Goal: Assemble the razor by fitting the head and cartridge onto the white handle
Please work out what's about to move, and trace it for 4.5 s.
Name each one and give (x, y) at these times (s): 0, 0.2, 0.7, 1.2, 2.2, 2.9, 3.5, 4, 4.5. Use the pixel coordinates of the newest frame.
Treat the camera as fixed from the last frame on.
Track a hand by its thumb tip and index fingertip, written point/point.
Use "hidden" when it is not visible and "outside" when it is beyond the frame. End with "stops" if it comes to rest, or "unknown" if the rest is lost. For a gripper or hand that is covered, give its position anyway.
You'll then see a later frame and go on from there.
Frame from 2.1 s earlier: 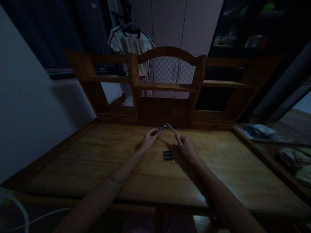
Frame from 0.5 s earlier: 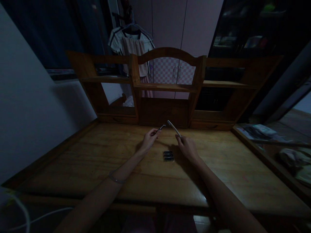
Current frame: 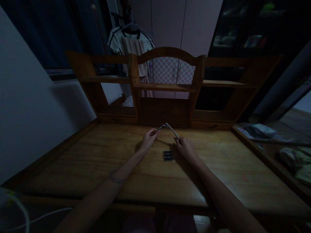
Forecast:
black and silver razor handle: (157, 131) (157, 131) (157, 131) (159, 135) (157, 132) (169, 139) (183, 134) (185, 133) (183, 134)
white-handled brush: (174, 132) (176, 131) (174, 131) (175, 132) (173, 137) (175, 140) (176, 142) (179, 142) (177, 140)
razor blade cartridge: (168, 159) (168, 159) (168, 159) (168, 159) (168, 159) (168, 159) (170, 159) (169, 159) (164, 136)
left hand: (160, 131)/(160, 133) (160, 131)/(159, 133) (160, 131)/(160, 133) (162, 132)/(163, 136) (158, 129)/(159, 132) (168, 137)/(171, 135) (172, 163)/(173, 159) (170, 162)/(170, 157) (168, 137)/(166, 137)
right hand: (176, 138)/(178, 143) (177, 137)/(178, 142) (177, 138)/(179, 142) (180, 141)/(180, 143) (178, 140)/(178, 140) (172, 138)/(168, 138) (184, 132)/(181, 132) (187, 133)/(183, 132) (183, 133)/(180, 132)

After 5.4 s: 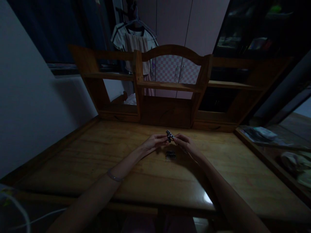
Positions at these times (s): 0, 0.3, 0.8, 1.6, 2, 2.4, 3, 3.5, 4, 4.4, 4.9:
razor blade cartridge: (169, 137) (169, 139) (167, 142) (169, 140) (169, 139) (168, 140) (168, 142) (168, 141) (168, 143) (169, 144) (169, 141)
left hand: (167, 139)/(170, 137) (168, 139)/(170, 137) (168, 139)/(170, 139) (168, 140)/(172, 140) (168, 140)/(171, 139) (168, 141)/(170, 140) (168, 143)/(170, 142) (168, 142)/(171, 142) (169, 144)/(171, 145) (170, 144)/(171, 145) (169, 140)/(171, 141)
right hand: (176, 139)/(175, 141) (176, 139)/(174, 142) (175, 140)/(173, 146) (176, 140)/(175, 145) (176, 141)/(174, 146) (176, 142)/(175, 148) (176, 144)/(174, 149) (176, 145)/(175, 150) (176, 148)/(173, 150) (175, 148)/(176, 153) (173, 147)/(172, 148)

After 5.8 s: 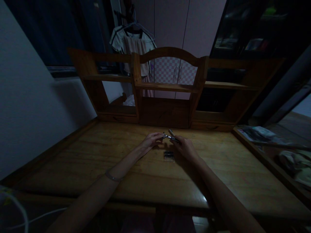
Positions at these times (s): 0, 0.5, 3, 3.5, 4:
black and silver razor handle: (173, 139) (184, 135) (267, 157) (279, 170) (275, 167)
white-handled brush: (173, 136) (176, 138) hidden (233, 167) hidden
razor blade cartridge: (164, 135) (185, 123) (244, 137) (252, 154) (249, 154)
clear tray of spare cartridges: (169, 156) (169, 156) hidden (240, 162) (237, 162)
left hand: (164, 135)/(165, 135) (157, 129)/(162, 134) unknown
right hand: (172, 141)/(171, 138) (186, 129)/(178, 137) (246, 152)/(248, 158) (261, 166)/(264, 169) (250, 163)/(251, 160)

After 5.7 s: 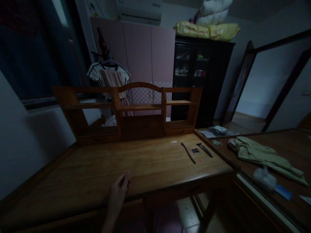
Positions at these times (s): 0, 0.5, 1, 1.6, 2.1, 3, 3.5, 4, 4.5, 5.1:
black and silver razor handle: (206, 151) (206, 151) hidden hidden (173, 152) (156, 132) (148, 139) (146, 142) (142, 142) (144, 143)
white-handled brush: (189, 153) (189, 153) (189, 153) (189, 153) (167, 153) (142, 158) stops
razor blade cartridge: (199, 144) (199, 144) (199, 144) (183, 146) (171, 147) (155, 129) (146, 134) (144, 136) (146, 135) (150, 139)
left hand: (129, 175)/(130, 183) (129, 175)/(130, 184) (129, 176)/(131, 178) (131, 176)/(132, 182) (131, 176)/(133, 182) (141, 135)/(142, 137) (147, 141)/(150, 140) (146, 141)/(147, 141) (141, 138)/(146, 142) (148, 143)/(148, 146)

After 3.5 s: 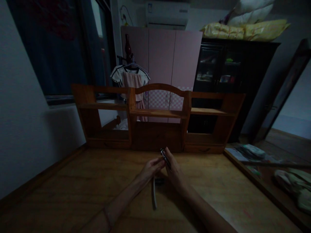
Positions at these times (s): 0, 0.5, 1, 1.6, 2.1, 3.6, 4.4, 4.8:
black and silver razor handle: (165, 159) (162, 162) (156, 162) (158, 164) (158, 165) (156, 164) (150, 162) (149, 161)
razor blade cartridge: (162, 150) (159, 152) (163, 151) (167, 158) (167, 159) (166, 159) (167, 161) (158, 182)
left hand: (163, 162)/(166, 158) (162, 161)/(162, 159) (156, 155)/(161, 161) (164, 164)/(164, 168) (164, 163)/(163, 167) (163, 163)/(160, 169) (151, 154)/(153, 163) (150, 154)/(152, 162)
right hand: (167, 162)/(167, 149) (162, 167)/(165, 151) (168, 161)/(168, 152) (170, 160)/(167, 161) (171, 159)/(168, 161) (170, 160)/(165, 159) (169, 162)/(168, 161) (159, 184)/(160, 184)

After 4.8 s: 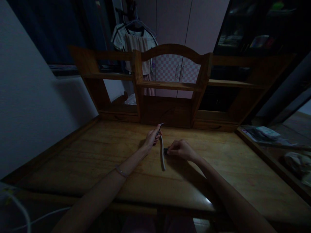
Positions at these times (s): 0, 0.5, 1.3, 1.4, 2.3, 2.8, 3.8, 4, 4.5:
black and silver razor handle: (158, 132) (158, 133) (158, 134) (158, 134) (145, 124) (155, 130) (159, 134) stops
white-handled brush: (162, 154) (162, 154) (162, 154) (162, 154) (166, 138) (179, 127) (172, 129) stops
left hand: (159, 126)/(161, 134) (159, 126)/(161, 135) (160, 126)/(162, 135) (160, 127)/(162, 135) (146, 121)/(151, 128) (156, 125)/(158, 133) (162, 129)/(163, 133) stops
right hand: (168, 152)/(168, 152) (168, 151)/(168, 153) (167, 155)/(170, 150) (167, 155)/(170, 150) (167, 146)/(164, 143) (181, 133)/(180, 131) (177, 135)/(173, 128) (179, 135)/(175, 129) (181, 136)/(176, 128)

